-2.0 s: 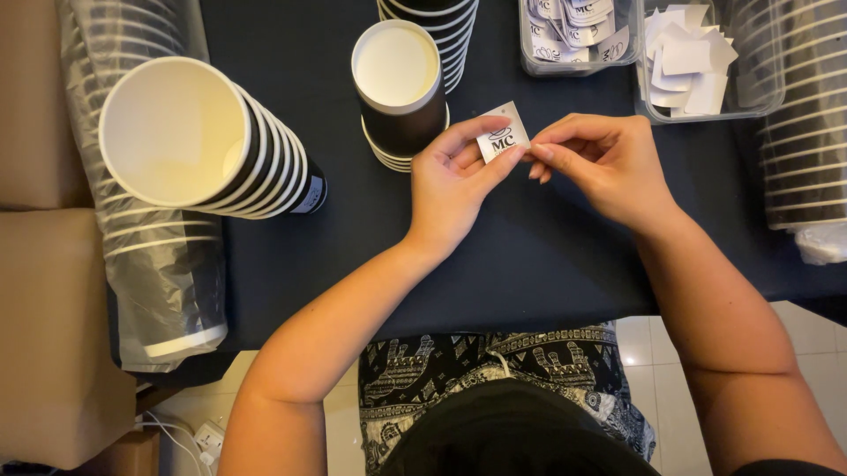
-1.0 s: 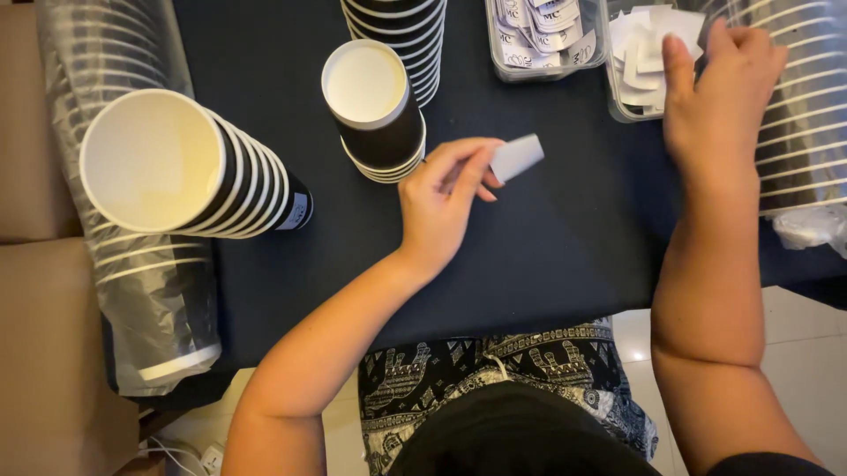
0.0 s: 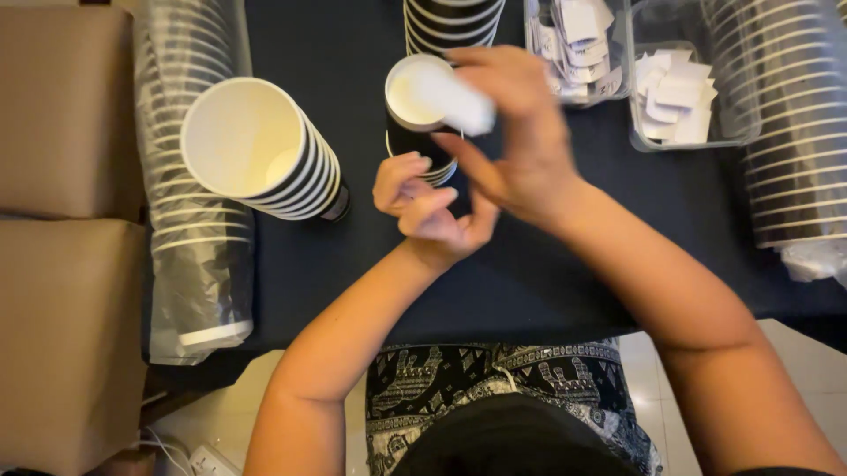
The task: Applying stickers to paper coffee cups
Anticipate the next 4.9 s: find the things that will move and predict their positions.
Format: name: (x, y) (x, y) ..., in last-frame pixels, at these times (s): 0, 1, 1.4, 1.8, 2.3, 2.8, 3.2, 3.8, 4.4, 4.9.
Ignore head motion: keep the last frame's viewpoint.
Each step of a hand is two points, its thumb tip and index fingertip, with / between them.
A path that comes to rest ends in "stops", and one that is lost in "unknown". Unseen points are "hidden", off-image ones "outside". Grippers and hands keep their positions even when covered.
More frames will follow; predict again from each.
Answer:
white MC logo sticker: (461, 103) (667, 50) outside outside (667, 65) (754, 117) (638, 160) (573, 179) (558, 177) (556, 178)
black paper cup: (421, 112) (561, 160) (718, 98) (685, 53) (530, 130) (567, 181) (551, 167) (543, 174) stops
short stack of black paper cups: (422, 153) (529, 194) (514, 163) (464, 151) (447, 159) stops
black paper cup: hidden hidden (528, 133) (468, 123) (451, 124) stops
left hand: (474, 188)/(443, 194) (535, 231)/(527, 141) (530, 205)/(499, 119) (496, 150)/(431, 96) (548, 231)/(482, 123) (532, 185)/(529, 127) (511, 166)/(527, 142) (526, 164)/(537, 142) (531, 176)/(527, 140) (546, 187)/(532, 138)
right hand: (444, 132)/(478, 78) (540, 154)/(646, 84) (827, 98)/outside (787, 73)/(765, 18) (617, 122)/(640, 97) (737, 155)/(751, 114) (684, 153)/(635, 160) (582, 157)/(597, 177) (563, 161)/(586, 177) (561, 164)/(584, 178)

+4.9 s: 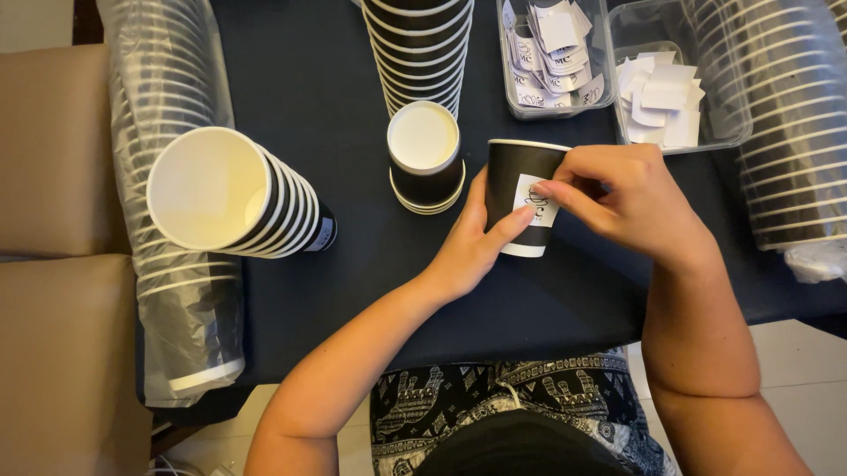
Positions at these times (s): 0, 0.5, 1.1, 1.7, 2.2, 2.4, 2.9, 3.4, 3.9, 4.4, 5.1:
white MC logo sticker: (536, 201) (536, 201) (536, 204) (516, 203) (532, 225) (538, 176) hidden hidden hidden hidden hidden
black paper cup: (525, 196) (525, 196) (528, 197) (521, 197) (535, 188) (586, 103) (181, 167) (195, 191) stops
white MC logo sticker: hidden hidden hidden hidden hidden hidden hidden hidden (552, 66) (556, 52) (493, 181)
left hand: (525, 212)/(510, 158) (520, 208)/(500, 156) (519, 210)/(500, 155) (493, 187)/(494, 158) (500, 214)/(486, 155) (500, 217)/(493, 157) (527, 222)/(533, 187) (525, 219)/(538, 199) (523, 220)/(539, 204) (519, 216)/(533, 198) (487, 181)/(486, 151)
right hand: (539, 188)/(565, 200) (536, 186)/(572, 199) (531, 177)/(590, 194) (526, 177)/(575, 199) (529, 224)/(581, 110) (555, 167)/(661, 23) (177, 279)/(165, 82) (549, 69)/(563, 61) (551, 69)/(574, 62) (556, 53)/(562, 60) (524, 177)/(529, 167)

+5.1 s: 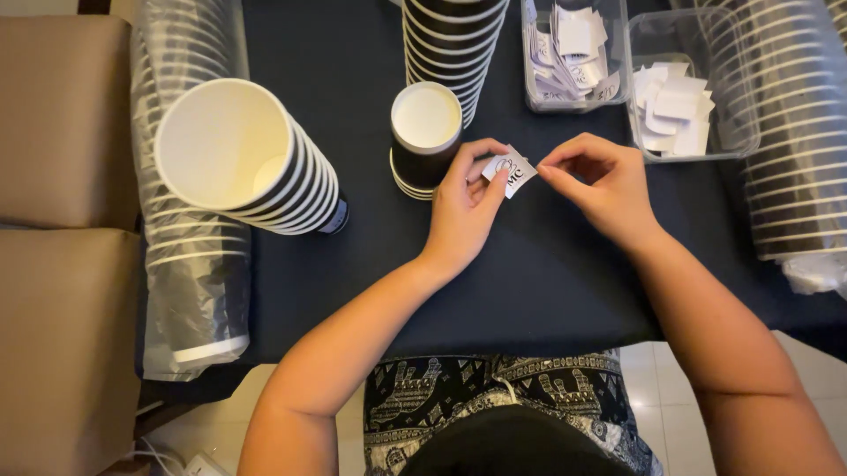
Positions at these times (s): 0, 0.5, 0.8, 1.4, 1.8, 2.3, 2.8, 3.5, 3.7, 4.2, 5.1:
white MC logo sticker: (510, 172) (505, 170) (505, 171) (507, 172) (509, 172) (510, 173) (510, 174) (509, 174) (509, 174) (525, 176) (550, 157)
left hand: (503, 171)/(506, 142) (525, 180)/(520, 162) (528, 181)/(521, 162) (531, 184)/(523, 161) (532, 183)/(525, 162) (533, 184)/(525, 163) (533, 185)/(525, 164) (533, 184)/(526, 163) (533, 184)/(526, 163) (536, 189)/(530, 172) (522, 182)/(524, 169)
right hand: (539, 170)/(545, 161) (534, 187)/(530, 185) (538, 187)/(533, 186) (539, 190)/(534, 188) (541, 190)/(535, 188) (542, 189)/(535, 188) (541, 189)/(534, 189) (541, 189)/(535, 189) (540, 189)/(533, 189) (544, 188)/(541, 188) (719, 84)/(713, 90)

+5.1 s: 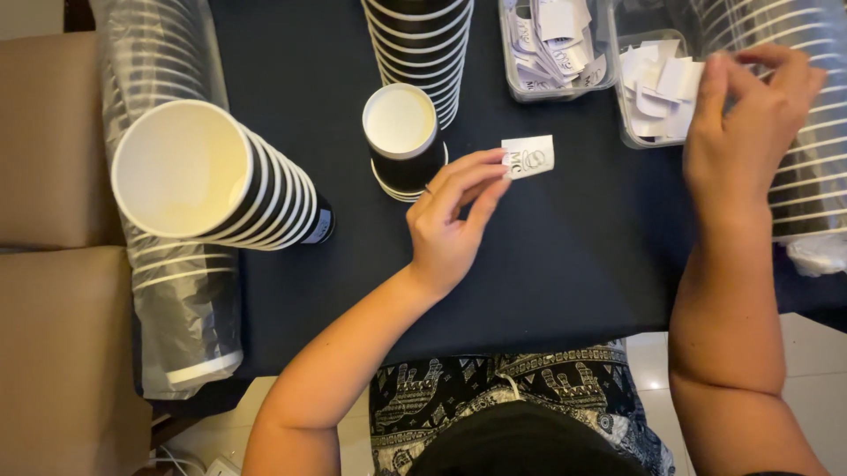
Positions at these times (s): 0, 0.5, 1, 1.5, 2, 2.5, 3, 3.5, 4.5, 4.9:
short stack of black paper cups: (408, 172) (408, 172) (408, 172) (493, 184) (505, 190) (418, 159) (371, 173) stops
white MC logo sticker: (528, 156) (558, 143) (375, 118) (557, 20) outside outside (699, 19) (611, 170) (617, 136) (540, 160)
black paper cup: (404, 139) (404, 139) (416, 148) (516, 148) (547, 149) (621, 44) (551, 59) (461, 149) (500, 156) (498, 162)
left hand: (502, 184)/(502, 170) (510, 208)/(504, 191) (460, 215)/(424, 236) (511, 215)/(465, 122) (521, 234)/(496, 122) (456, 158)/(387, 122) (520, 222)/(475, 158) (497, 191)/(471, 129) (490, 181)/(470, 117) (467, 158)/(463, 112)
right hand: (707, 64)/(702, 70) (567, 163)/(572, 157) (400, 190)/(401, 104) (488, 146)/(556, 56) (545, 152)/(649, 21) (721, 18)/(720, 1) (625, 89)/(660, 54) (490, 214)/(614, 154) (620, 182)/(639, 129) (566, 145)/(564, 153)

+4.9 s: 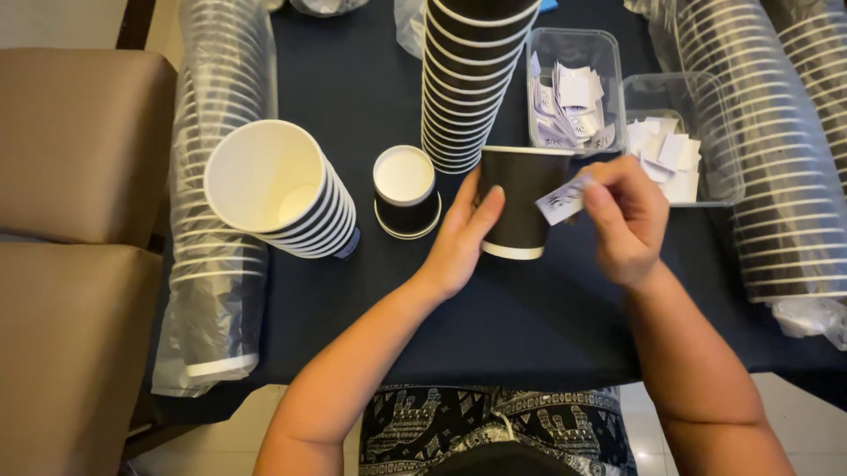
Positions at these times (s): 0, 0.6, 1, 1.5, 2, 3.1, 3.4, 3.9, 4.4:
white MC logo sticker: (565, 200) (532, 217) (534, 216) (530, 215) (518, 205) (525, 214) (525, 217) (522, 227) (522, 228)
left hand: (500, 191)/(498, 152) (501, 196)/(499, 164) (532, 221)/(497, 161) (521, 206)/(497, 161) (499, 195)/(506, 177) (492, 198)/(484, 161) (492, 198)/(485, 157) (491, 200)/(486, 152) (503, 206)/(503, 176)
right hand: (590, 189)/(586, 196) (544, 206)/(551, 223) (544, 205)/(550, 220) (528, 198)/(560, 208) (517, 212)/(561, 216) (524, 182)/(569, 190) (524, 184)/(573, 157) (511, 206)/(571, 146) (516, 205)/(570, 146)

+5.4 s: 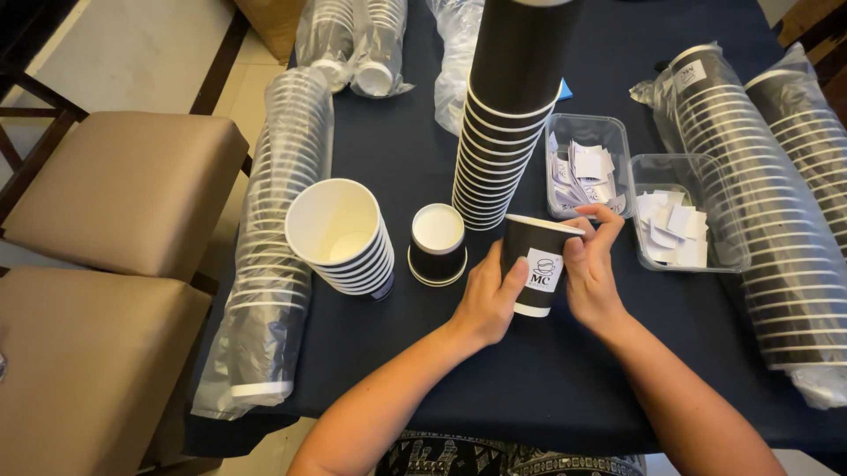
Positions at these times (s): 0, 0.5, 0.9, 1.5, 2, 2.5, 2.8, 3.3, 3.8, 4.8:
white MC logo sticker: (543, 270) (540, 272) (539, 273) (546, 245) hidden hidden hidden hidden hidden hidden
black paper cup: (539, 263) (538, 264) (537, 265) (564, 189) (334, 208) (323, 220) stops
white MC logo sticker: hidden hidden hidden hidden hidden hidden hidden hidden (565, 177) (524, 253)
left hand: (520, 260)/(522, 242) (513, 256)/(522, 244) (514, 257)/(520, 244) (532, 268)/(532, 268) (536, 296)/(525, 294) (540, 286)/(546, 279) (534, 281)/(541, 275) (531, 277)/(541, 270) (534, 264)/(539, 241) (533, 261)/(532, 234)
right hand: (574, 243)/(577, 216) (576, 244)/(573, 218) (576, 245)/(574, 217) (586, 227)/(680, 171) (320, 282)/(365, 177) (609, 134)/(613, 124) (563, 179)/(571, 168) (562, 178)/(569, 177) (583, 194)/(591, 197) (541, 267)/(541, 262)

